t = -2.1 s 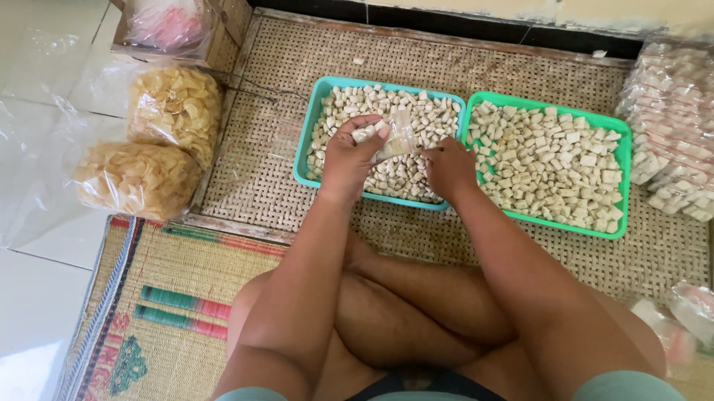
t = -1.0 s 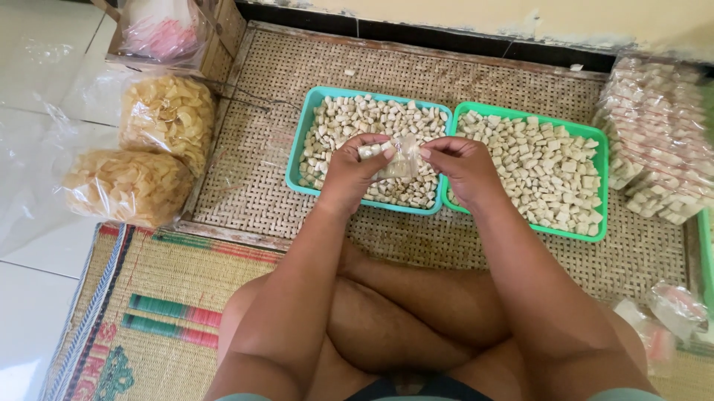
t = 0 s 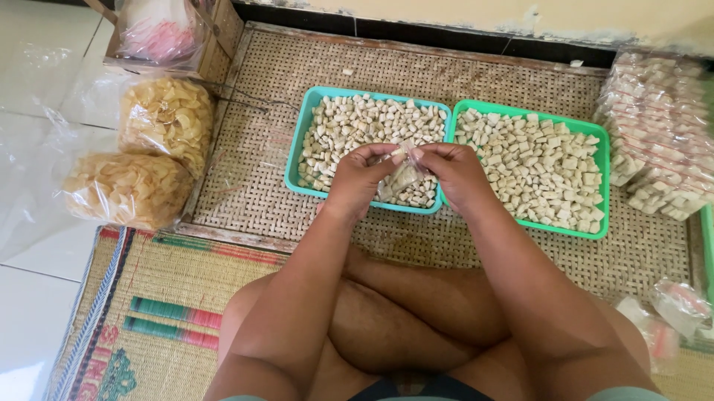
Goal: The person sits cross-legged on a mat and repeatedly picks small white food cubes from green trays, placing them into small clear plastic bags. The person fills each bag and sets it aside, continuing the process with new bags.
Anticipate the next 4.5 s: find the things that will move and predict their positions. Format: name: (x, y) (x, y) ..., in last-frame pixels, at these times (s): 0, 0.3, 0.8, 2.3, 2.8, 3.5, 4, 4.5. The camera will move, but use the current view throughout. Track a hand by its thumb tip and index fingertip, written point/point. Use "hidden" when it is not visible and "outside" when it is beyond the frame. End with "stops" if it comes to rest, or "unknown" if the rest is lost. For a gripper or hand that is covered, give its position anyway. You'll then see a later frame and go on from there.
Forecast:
small clear plastic bag of white cubes: (402, 172) (395, 174) (409, 183) (629, 224) (641, 216) (623, 175) (644, 185) (677, 202)
left hand: (406, 159)/(399, 147) (404, 157)/(396, 146) (413, 165)/(409, 163) (380, 178)/(388, 183) (370, 178)/(378, 183) (384, 174)/(387, 183) (400, 186)/(398, 186) (407, 226)/(408, 216)
right hand: (413, 156)/(409, 153) (403, 172)/(404, 156) (419, 172)/(416, 164) (645, 215)/(647, 207) (652, 209)/(650, 202) (638, 181)/(620, 171) (663, 166)/(666, 151) (486, 212)/(485, 201)

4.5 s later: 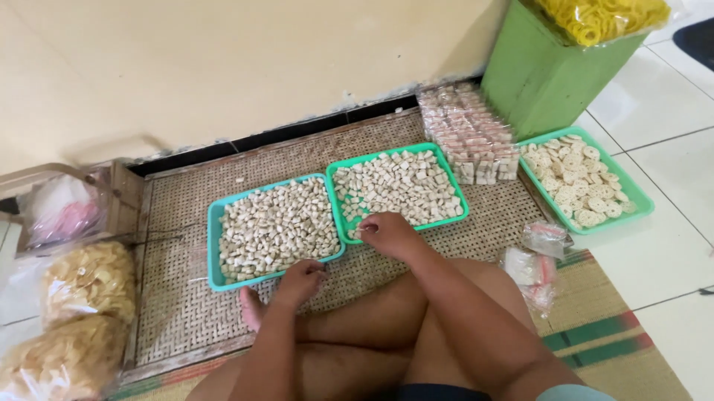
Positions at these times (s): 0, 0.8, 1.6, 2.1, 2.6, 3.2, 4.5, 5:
small clear plastic bag: hidden (191, 248) (194, 252) (195, 253) (198, 253) (187, 268) (192, 287) (179, 275)
left hand: (318, 273)/(320, 266) (182, 316)/(190, 318) (195, 253)/(184, 258) (203, 254)/(191, 256) (203, 257)/(196, 254) (196, 280)/(186, 280) (195, 282)/(201, 282) (179, 269)/(178, 271)
right hand: (360, 234)/(361, 227) (362, 249)/(359, 240) (357, 244)/(352, 238) (354, 246)/(351, 242) (356, 247)/(354, 244) (351, 247)/(350, 245) stops

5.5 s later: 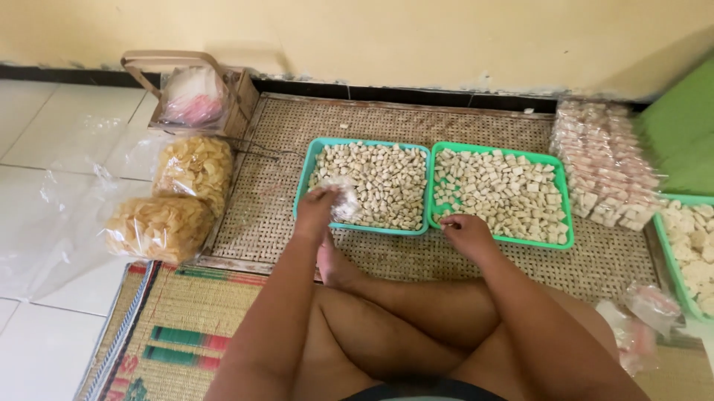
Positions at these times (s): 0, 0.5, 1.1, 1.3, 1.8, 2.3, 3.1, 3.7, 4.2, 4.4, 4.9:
small clear plastic bag: (340, 198) (429, 225) (432, 215) (430, 214) (422, 219) (420, 226) (418, 220) (408, 205) (406, 202) stops
small white food cube: hidden hidden hidden hidden hidden hidden hidden hidden hidden (461, 157) (438, 178)
left hand: (336, 189)/(335, 192) (435, 219)/(432, 222) (445, 205)/(438, 203) (437, 210)/(434, 204) (422, 217)/(421, 211) (422, 217)/(421, 223) (429, 238)/(417, 215) (420, 217)/(408, 201) (420, 211)/(404, 197) (419, 210)/(402, 200) (416, 217)/(400, 200)
right hand: (445, 226)/(442, 222) (447, 211)/(436, 210) (446, 210)/(448, 197) (449, 208)/(452, 185) (429, 216)/(426, 216) (428, 230)/(417, 220) (455, 213)/(441, 198) (469, 155)/(470, 153) (463, 158)/(460, 158) (462, 154)/(463, 154) (442, 183)/(446, 171)

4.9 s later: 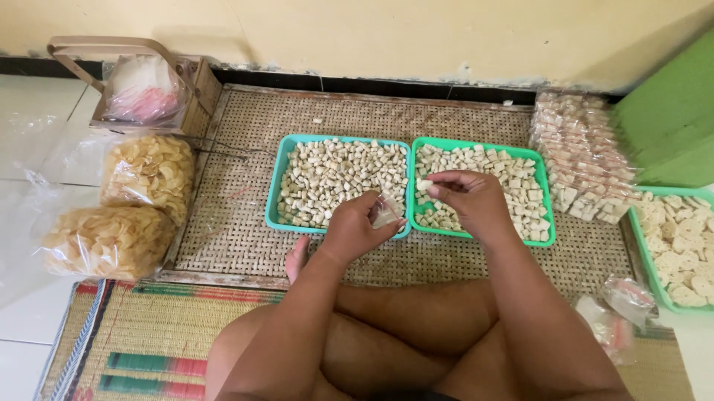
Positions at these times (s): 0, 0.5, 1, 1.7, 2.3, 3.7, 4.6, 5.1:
small clear plastic bag: (385, 212) (388, 211) (389, 215) (391, 220) (401, 232) (378, 192) stops
small white food cube: (424, 185) (399, 210) (397, 216) (394, 229) hidden hidden hidden hidden
small white food cube: hidden hidden hidden hidden hidden hidden (430, 157) (427, 186)
left hand: (401, 227)/(383, 208) (402, 228)/(385, 206) (381, 199)/(382, 202) (395, 210)/(400, 218) (397, 211)/(405, 224) (368, 194)/(373, 190) (381, 207)/(379, 185) (381, 213)/(381, 188)
right hand: (428, 191)/(432, 177) (405, 209)/(404, 204) (406, 214)/(403, 210) (408, 230)/(403, 223) (408, 237)/(384, 234) (437, 164)/(432, 157) (431, 158)/(431, 154) (434, 190)/(438, 182)

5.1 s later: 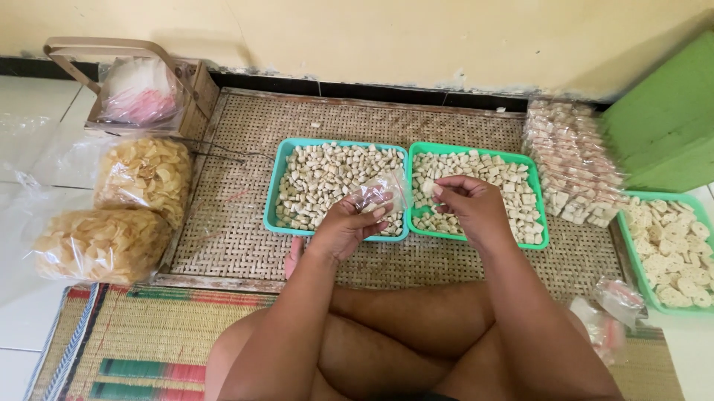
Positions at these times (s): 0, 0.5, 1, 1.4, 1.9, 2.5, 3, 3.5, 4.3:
small clear plastic bag: (382, 194) (391, 204) (393, 215) (398, 220) (401, 223) (399, 218) (397, 220) (399, 221) (385, 207)
small white food cube: (428, 187) (416, 200) (399, 213) (393, 216) (389, 212) hidden hidden hidden hidden
left hand: (383, 213)/(382, 189) (392, 223)/(391, 201) (400, 233)/(400, 210) (400, 224)/(401, 210) (395, 211)/(400, 214) (389, 207)/(396, 207) (387, 207)/(394, 209) (384, 210)/(390, 211) (368, 199)/(375, 198)
right hand: (435, 190)/(438, 183) (422, 206)/(425, 197) (409, 214)/(409, 207) (403, 218)/(403, 211) (402, 214)/(403, 212) (401, 211)/(404, 208) (403, 218)/(398, 218) (405, 227)/(399, 231) (465, 186)/(461, 182)

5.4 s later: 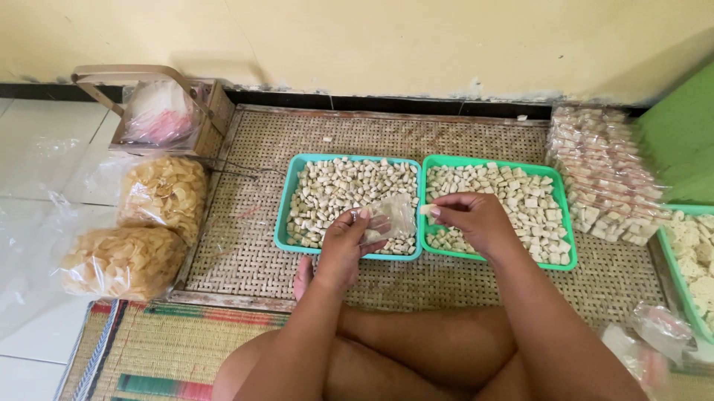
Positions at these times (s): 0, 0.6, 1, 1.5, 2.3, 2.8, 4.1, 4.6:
small clear plastic bag: (388, 218) (397, 227) (398, 233) (396, 228) stops
small white food cube: (427, 209) (412, 220) (404, 231) (397, 227) hidden hidden hidden hidden
left hand: (365, 211)/(372, 210) (378, 215)/(386, 218) (387, 220)/(395, 223) (377, 218)/(387, 218) (378, 222)/(386, 220) (376, 220)/(384, 218) (381, 218)/(390, 220) (377, 219)/(382, 218)
right hand: (431, 214)/(433, 203) (426, 229)/(424, 221) (416, 234)/(413, 226) (412, 233)/(411, 224) (416, 233)/(402, 233) (405, 238)/(401, 231) (407, 238)/(395, 239) (404, 239)/(399, 216)

